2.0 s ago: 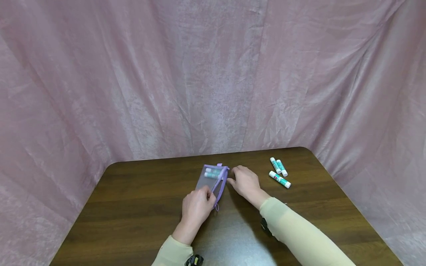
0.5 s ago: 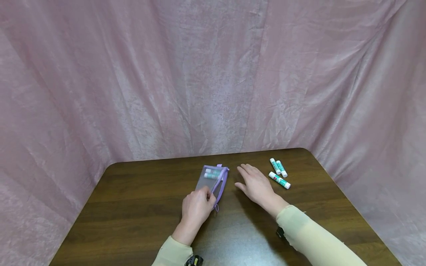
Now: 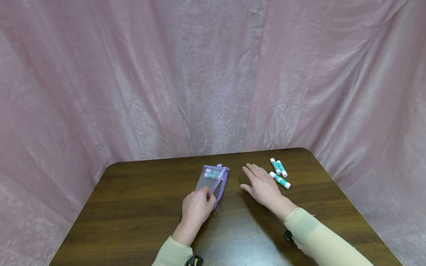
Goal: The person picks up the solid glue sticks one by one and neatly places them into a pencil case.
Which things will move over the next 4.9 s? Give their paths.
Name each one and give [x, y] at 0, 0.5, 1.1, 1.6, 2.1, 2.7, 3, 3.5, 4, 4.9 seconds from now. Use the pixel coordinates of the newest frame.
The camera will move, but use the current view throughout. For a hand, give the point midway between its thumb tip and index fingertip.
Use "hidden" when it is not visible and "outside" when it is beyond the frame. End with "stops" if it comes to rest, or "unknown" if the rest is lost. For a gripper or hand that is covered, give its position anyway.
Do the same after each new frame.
right hand: [240, 176] [247, 177] [253, 176] [258, 176] [265, 177] [272, 177] [276, 178] [282, 178] [285, 181] [286, 183]

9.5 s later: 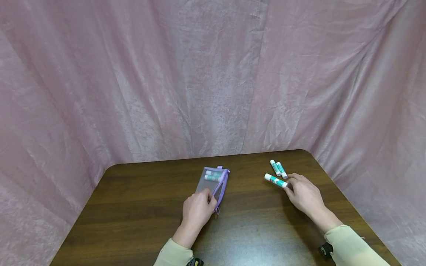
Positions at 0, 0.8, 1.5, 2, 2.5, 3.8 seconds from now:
white and green glue stick: [276, 180] [271, 180] [267, 180] [263, 181] [259, 183] [243, 186]
right hand: [283, 187] [279, 186] [274, 186] [271, 186] [267, 188] [252, 191]

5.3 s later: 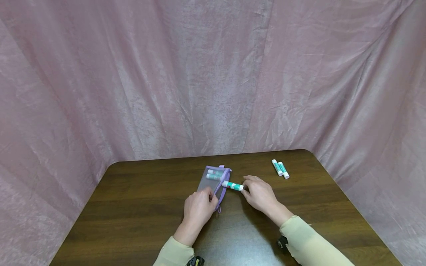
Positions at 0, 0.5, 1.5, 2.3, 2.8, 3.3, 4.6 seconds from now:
white and green glue stick: [233, 186] [231, 185] [226, 183] [222, 181] [219, 181] stops
right hand: [240, 190] [238, 189] [234, 186] [229, 185] [227, 184] stops

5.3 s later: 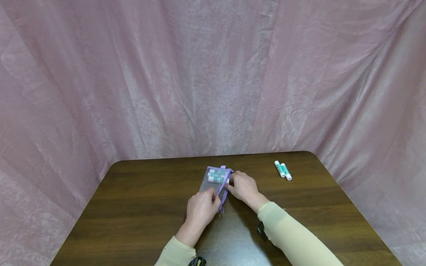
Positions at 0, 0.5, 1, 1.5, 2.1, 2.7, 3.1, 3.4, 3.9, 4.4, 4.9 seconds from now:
right hand: [227, 186] [229, 184] [228, 184] [228, 183] [226, 183] [226, 183] [231, 180] [238, 176] [247, 175] [256, 173] [266, 172]

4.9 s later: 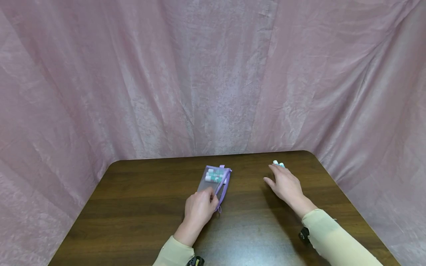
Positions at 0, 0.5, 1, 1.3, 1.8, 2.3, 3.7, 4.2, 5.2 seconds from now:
white and green glue stick: [276, 163] [276, 163] [276, 163] [276, 163] [276, 163] [276, 163] [276, 163] [276, 163] [270, 170]
right hand: [265, 172] [273, 169] [281, 169] [285, 170] [288, 172] [287, 173] [286, 177] [288, 178] [291, 179]

